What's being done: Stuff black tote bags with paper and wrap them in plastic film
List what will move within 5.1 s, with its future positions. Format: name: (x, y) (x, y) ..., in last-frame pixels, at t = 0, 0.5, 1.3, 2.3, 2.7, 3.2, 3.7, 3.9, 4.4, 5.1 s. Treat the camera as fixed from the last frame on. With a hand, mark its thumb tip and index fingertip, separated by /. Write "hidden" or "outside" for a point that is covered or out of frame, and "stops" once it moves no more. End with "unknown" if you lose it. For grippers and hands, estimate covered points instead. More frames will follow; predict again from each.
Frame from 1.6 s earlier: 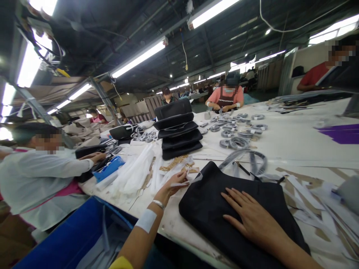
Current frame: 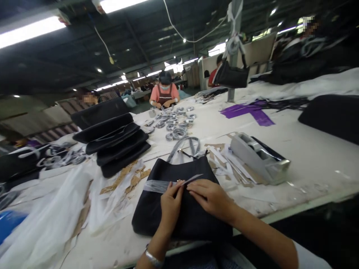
translucent plastic film strip: (168, 186) (170, 187) (167, 187) (158, 186) (142, 204) (163, 191) (161, 188) (163, 188) (167, 188) (170, 188)
translucent plastic film strip: hidden (231, 185) (279, 176) (203, 188) (201, 189) (203, 188) (207, 185) (208, 187) (202, 186) (205, 185)
left hand: (182, 186)/(184, 181) (183, 188)/(185, 181) (181, 188)/(182, 182) (160, 185)/(159, 179) (138, 196)/(138, 186) (178, 191)/(181, 184) (180, 188)/(184, 179) (185, 187)/(189, 180) (192, 191)/(195, 184) (193, 199)/(200, 187)
right hand: (194, 192)/(187, 190) (228, 182)/(225, 180) (247, 171)/(238, 172) (181, 194)/(177, 180) (175, 203)/(169, 185) (189, 192)/(182, 175) (189, 212)/(184, 192) (194, 207)/(183, 196) (195, 183)/(198, 168) (209, 186)/(204, 173)

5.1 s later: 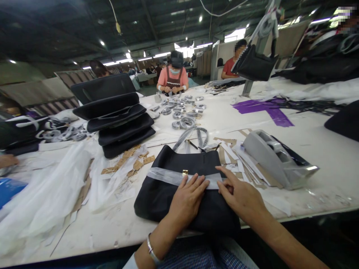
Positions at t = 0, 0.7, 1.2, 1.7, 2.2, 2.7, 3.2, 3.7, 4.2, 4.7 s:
piece of clear tape: hidden hidden (290, 153) (314, 151) (333, 195) (286, 196) (215, 182) (224, 183) (233, 186) hidden
left hand: (202, 193)/(211, 182) (205, 197)/(213, 183) stops
right hand: (222, 182)/(217, 167) (295, 153)/(294, 154) (283, 149)/(288, 155) (312, 144)/(310, 149) (333, 185)/(329, 192) (285, 197)/(285, 196) (215, 182)/(221, 184) (220, 183)/(235, 188) (236, 185)/(239, 188) (231, 202)/(233, 178)

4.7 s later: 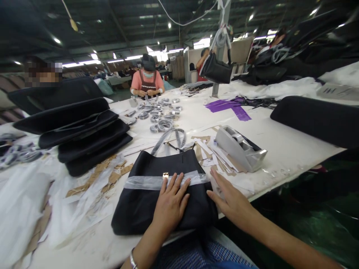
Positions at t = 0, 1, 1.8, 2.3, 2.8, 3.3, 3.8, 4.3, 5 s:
black tote bag: (165, 193) (165, 193) (167, 195) (169, 195) (170, 197) (167, 200) (170, 200) (172, 195) (169, 194)
translucent plastic film strip: (160, 182) (161, 176) (166, 185) (167, 184) (168, 185) (164, 188) (167, 195) (170, 191) (164, 193)
left hand: (186, 194)/(191, 179) (131, 176)/(130, 167) (138, 196)/(138, 181) (128, 208)/(118, 197) (125, 209)/(129, 208) (123, 210)/(122, 203) (128, 223)/(123, 207) (129, 210)/(128, 197) (145, 199)/(141, 183)
right hand: (207, 193)/(207, 171) (184, 188)/(177, 171) (195, 183)/(188, 168) (201, 178)/(201, 160) (203, 173)/(205, 165) (205, 184)/(205, 172) (206, 195)/(203, 177) (202, 196)/(202, 175) (186, 200)/(180, 179)

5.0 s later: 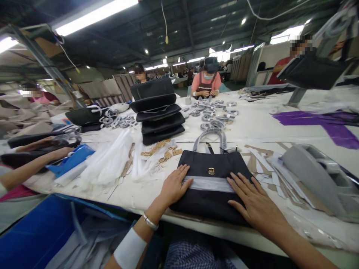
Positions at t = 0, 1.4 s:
translucent plastic film strip: (209, 184) (217, 183)
right hand: (229, 200)/(227, 178) (265, 199)/(268, 186)

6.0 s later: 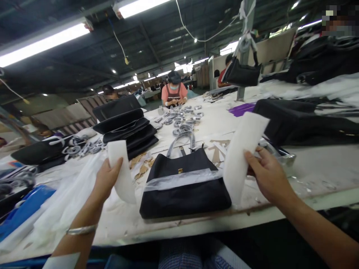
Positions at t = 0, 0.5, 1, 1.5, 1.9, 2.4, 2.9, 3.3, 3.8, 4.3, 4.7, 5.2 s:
black tote bag: (184, 185) (184, 185) (191, 187) (190, 183) (183, 185) (177, 184) (175, 184) (176, 184) (177, 185) (178, 186) stops
white foam padding sheet: (242, 155) (233, 137) (227, 141) (218, 144) (206, 147) (210, 156) (207, 156) (209, 163) (213, 169) (216, 174) (214, 169) (214, 170)
white foam padding sheet: (121, 170) (136, 188) stops
left hand: (126, 159)/(121, 156) (202, 160)/(207, 158) (208, 152)/(209, 153) (205, 149)/(208, 145) (198, 144)/(201, 143) (200, 143)/(199, 139) (197, 142)/(197, 140) (196, 142)/(196, 140) (197, 142)/(196, 140) (202, 147)/(205, 145) (203, 147)/(205, 146) (207, 151)/(210, 150)
right hand: (242, 155)/(241, 151) (230, 147)/(233, 143) (221, 153)/(221, 151) (217, 161)/(216, 160) (211, 164)/(214, 165) (207, 160)/(208, 162) (199, 152)/(204, 156) (205, 166)/(208, 164) (207, 167)/(208, 167) (216, 169)/(217, 170) (225, 187)/(219, 188) (228, 191)/(220, 190)

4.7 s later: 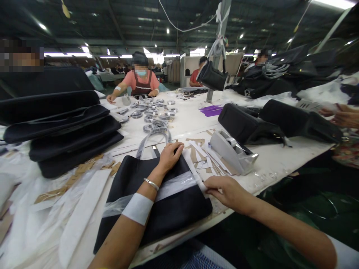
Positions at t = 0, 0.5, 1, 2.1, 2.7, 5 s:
left hand: (182, 147)/(184, 145) (186, 151)/(188, 150) (181, 147)/(183, 143) stops
right hand: (207, 190)/(201, 192) (209, 194)/(202, 194) (198, 163)/(197, 166) (185, 167)/(186, 168) (207, 184)/(205, 185) (187, 210)/(178, 188)

